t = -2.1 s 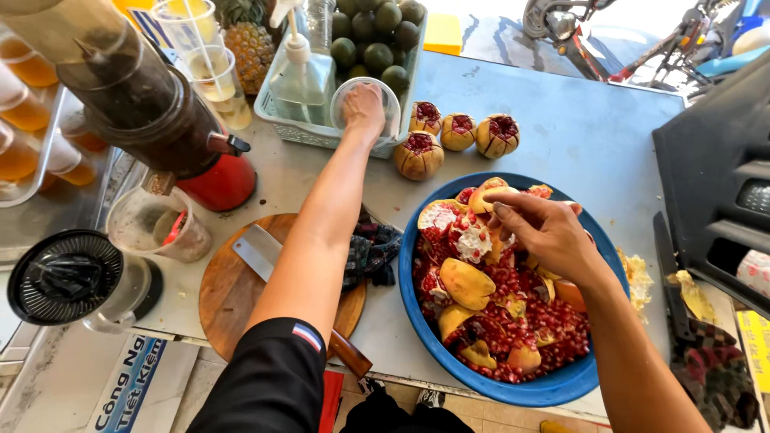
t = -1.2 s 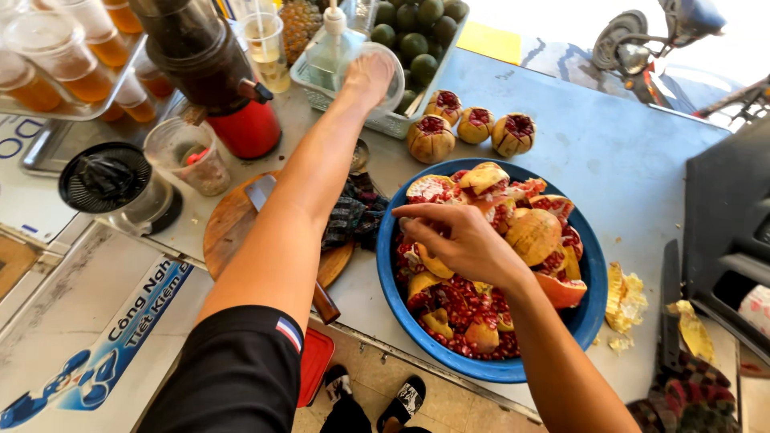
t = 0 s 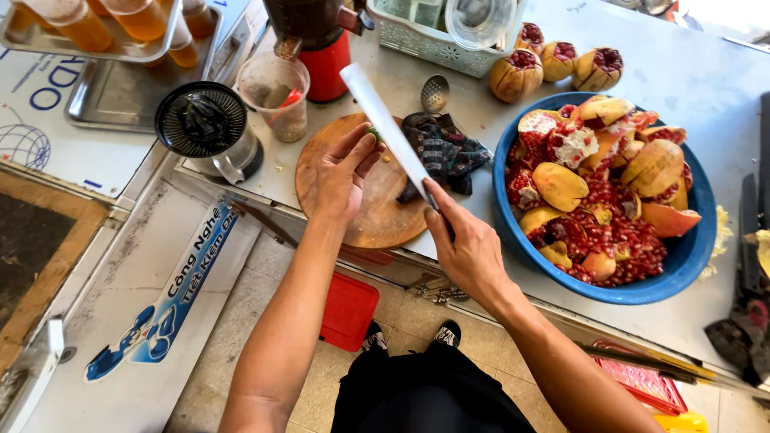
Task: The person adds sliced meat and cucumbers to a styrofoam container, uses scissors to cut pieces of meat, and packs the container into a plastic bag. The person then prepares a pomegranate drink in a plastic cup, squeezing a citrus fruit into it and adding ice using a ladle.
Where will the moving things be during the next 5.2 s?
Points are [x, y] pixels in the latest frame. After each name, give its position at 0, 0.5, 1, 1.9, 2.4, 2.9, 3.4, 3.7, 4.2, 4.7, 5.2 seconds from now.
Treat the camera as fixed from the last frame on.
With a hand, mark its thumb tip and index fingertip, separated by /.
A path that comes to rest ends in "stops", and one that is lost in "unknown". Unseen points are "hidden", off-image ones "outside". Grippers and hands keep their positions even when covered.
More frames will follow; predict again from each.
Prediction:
small green citrus fruit: [374, 133] [379, 132] [372, 136] [340, 155] [304, 189] [304, 189] [304, 189] [304, 189] [304, 189] [304, 189] hidden
cleaver with wooden handle: [403, 150] [393, 169] [381, 166] [378, 142] [273, 134] stops
clear plastic cup of orange drink: [135, 14] [135, 14] [135, 14] [135, 14] [135, 14] [135, 14] [93, 1] outside [24, 2] [239, 26] [378, 141]
clear plastic cup lid: outside outside outside outside outside outside outside outside outside [317, 3] [395, 138]
left hand: [365, 143]/[366, 126] [362, 141]/[365, 131] [356, 146]/[357, 134] [355, 160]/[348, 143] [316, 175]/[312, 164] [32, 132]/[33, 122] [97, 81]/[76, 37] [117, 82]/[110, 43] [74, 59]/[62, 31] [312, 105]/outside [412, 184]/[392, 127]
right hand: [427, 215]/[430, 178] [424, 229]/[427, 196] [415, 227]/[418, 191] [400, 185]/[402, 163] [313, 158]/[313, 139] outside [28, 4]/outside outside outside [242, 56]/outside [350, 170]/[367, 105]

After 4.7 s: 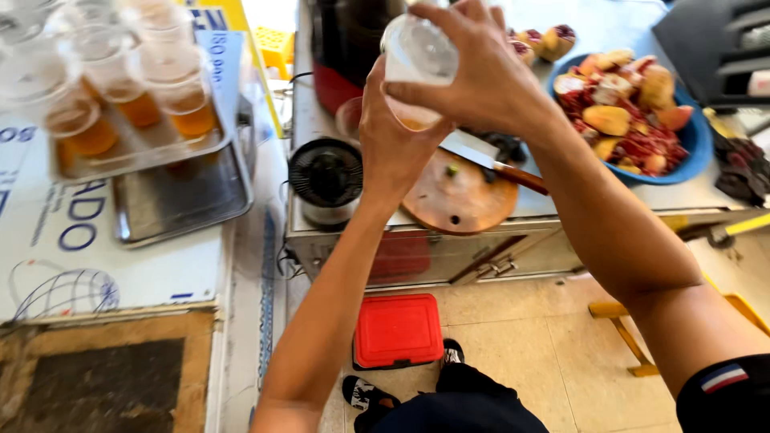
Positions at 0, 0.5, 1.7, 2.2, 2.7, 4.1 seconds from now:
small green citrus fruit: [451, 172] hidden [447, 135] [468, 111] [466, 86] hidden
clear plastic cup of orange drink: [415, 78] [497, 122] [461, 119] [482, 115] stops
clear plastic cup lid: [421, 51] [484, 121] hidden [490, 117] stops
small red strainer: [348, 155] [348, 155] [348, 155] [320, 112] [411, 92] [436, 124]
left hand: [453, 117]/[384, 54] [478, 163]/[444, 129] [435, 162]/[385, 127] [319, 104]/[314, 113] [337, 105]/[342, 109] [415, 130]/[408, 146]
right hand: [403, 102]/[418, 14] [452, 166]/[441, 115] [436, 148]/[434, 136] [464, 118]/[459, 108] [462, 102]/[452, 83] [430, 114]/[448, 118]

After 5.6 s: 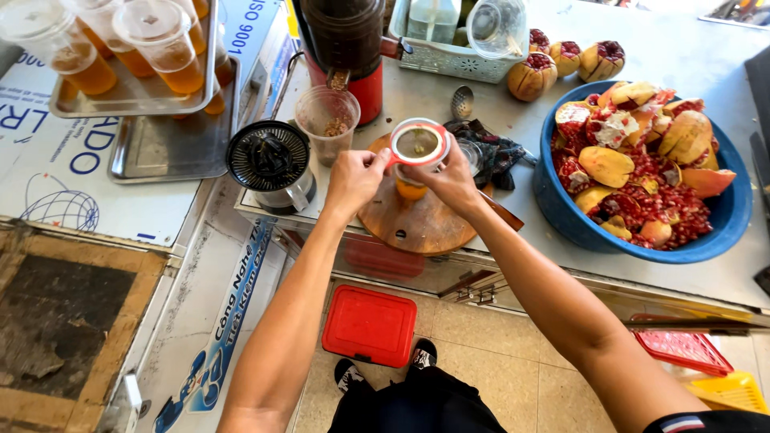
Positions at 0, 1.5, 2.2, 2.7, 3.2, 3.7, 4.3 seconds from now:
small green citrus fruit: hidden [262, 382] [283, 358] [296, 353] [298, 381] [425, 332] [426, 270]
clear plastic cup of orange drink: [415, 168] outside [271, 358] [281, 351] [279, 382] [462, 425] [511, 293]
small red strainer: [417, 143] hidden hidden hidden hidden [353, 152] [353, 152]
red cooler lid: [369, 326] [369, 326] [349, 315] [350, 277] [328, 289] stops
left hand: [387, 149]/[383, 172] [301, 381]/[255, 340] [313, 365]/[277, 346] [323, 359]/[290, 341] [332, 390]/[298, 358] [463, 341]/[431, 287] [468, 276]/[417, 231]
right hand: [405, 172]/[424, 130] [342, 371]/[348, 338] [367, 337]/[356, 347] [372, 288]/[369, 288] [366, 342]/[369, 330] [530, 270]/[525, 258] [485, 121]/[486, 111]

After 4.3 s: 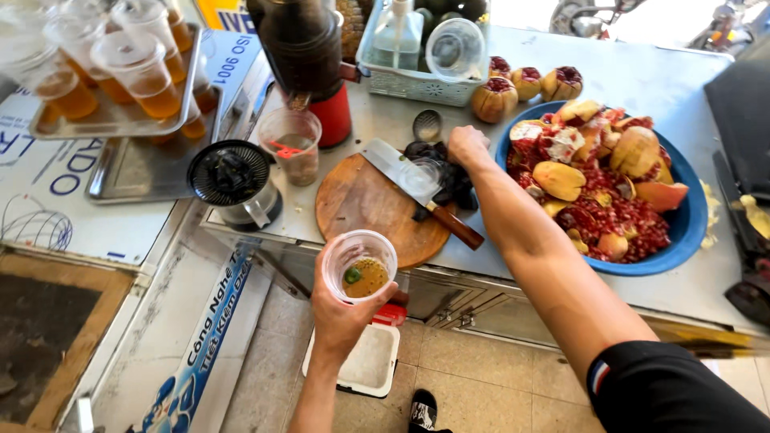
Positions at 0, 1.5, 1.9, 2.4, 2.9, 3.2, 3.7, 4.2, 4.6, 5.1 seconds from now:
small green citrus fruit: [351, 275] [265, 357] [277, 358] [281, 359] [285, 359] [287, 357] hidden hidden hidden hidden
clear plastic cup of orange drink: [361, 268] [270, 358] [286, 357] [303, 352] [295, 354] [297, 352] [305, 343] [290, 347] [294, 346] [296, 342]
perforated metal ladle: [427, 125] [335, 341] [320, 337] [305, 329] [333, 344] [319, 337] [314, 323] [326, 343] [307, 327] [331, 331]
left hand: [393, 286]/[347, 237] [285, 373]/[266, 342] [297, 371]/[282, 340] [312, 367]/[298, 336] [307, 367]/[290, 336] [307, 367]/[293, 337] [314, 359]/[300, 328] [303, 361]/[286, 332] [304, 360]/[291, 331] [306, 357]/[290, 327]
right hand: [455, 154]/[457, 146] [359, 368]/[362, 371] [354, 369]/[355, 370] [341, 381]/[344, 369] [361, 369]/[363, 371] [356, 368]/[357, 368] [348, 373]/[350, 361] [356, 370]/[357, 373] [347, 368]/[350, 363] [356, 367]/[358, 353]

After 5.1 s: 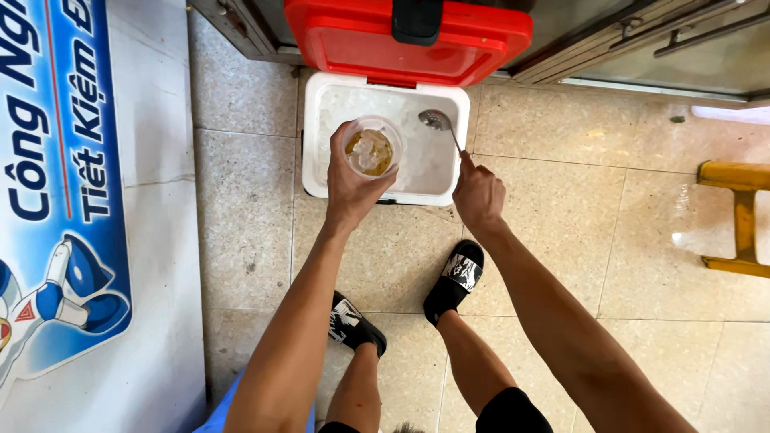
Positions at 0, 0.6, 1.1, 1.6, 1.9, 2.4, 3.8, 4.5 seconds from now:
clear plastic cup of orange drink: [372, 148] [357, 159] [424, 152] [380, 165] [355, 215] [637, 319] hidden outside
red cooler lid: [407, 40] [407, 40] [407, 40] [407, 40] [452, 83] [409, 169] stops
perforated metal ladle: [434, 119] [413, 128] [467, 118] [400, 135] [422, 208] hidden hidden hidden
left hand: [397, 172]/[352, 121] [384, 181]/[340, 134] [453, 181]/[415, 124] [419, 194]/[370, 138] [403, 257]/[342, 193] outside unknown
right hand: [464, 172]/[463, 150] [464, 171]/[458, 169] [517, 218]/[516, 192] [456, 182]/[451, 153] [513, 123]/[522, 70] outside unknown

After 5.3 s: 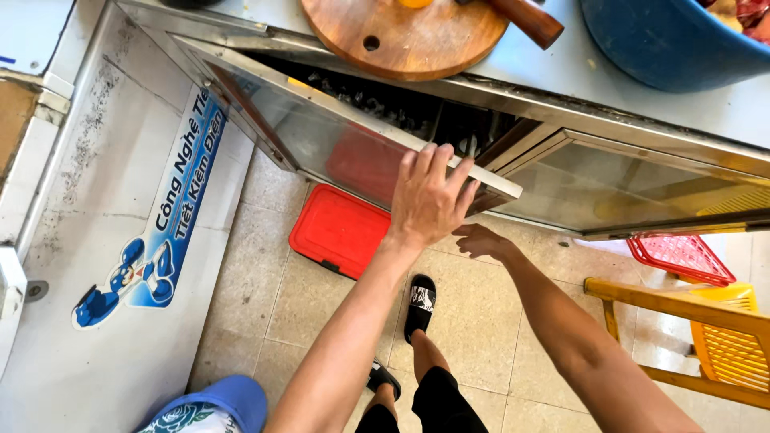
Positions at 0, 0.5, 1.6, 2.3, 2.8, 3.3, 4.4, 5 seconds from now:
metal-framed glass cabinet door: [343, 144] [348, 158] [431, 144] [457, 258] stops
wrapped drinking straw: hidden [391, 144] outside [441, 205] hidden hidden hidden hidden
small clear plastic bag: hidden hidden hidden hidden hidden hidden outside [653, 339]
left hand: [475, 181]/[468, 156] [492, 206]/[471, 181] [476, 116]/[492, 126] [356, 191]/[334, 156] outside outside outside [623, 330]/[543, 356]
right hand: [457, 244]/[452, 228] [427, 138]/[426, 126] outside [424, 208]/[402, 188] unknown

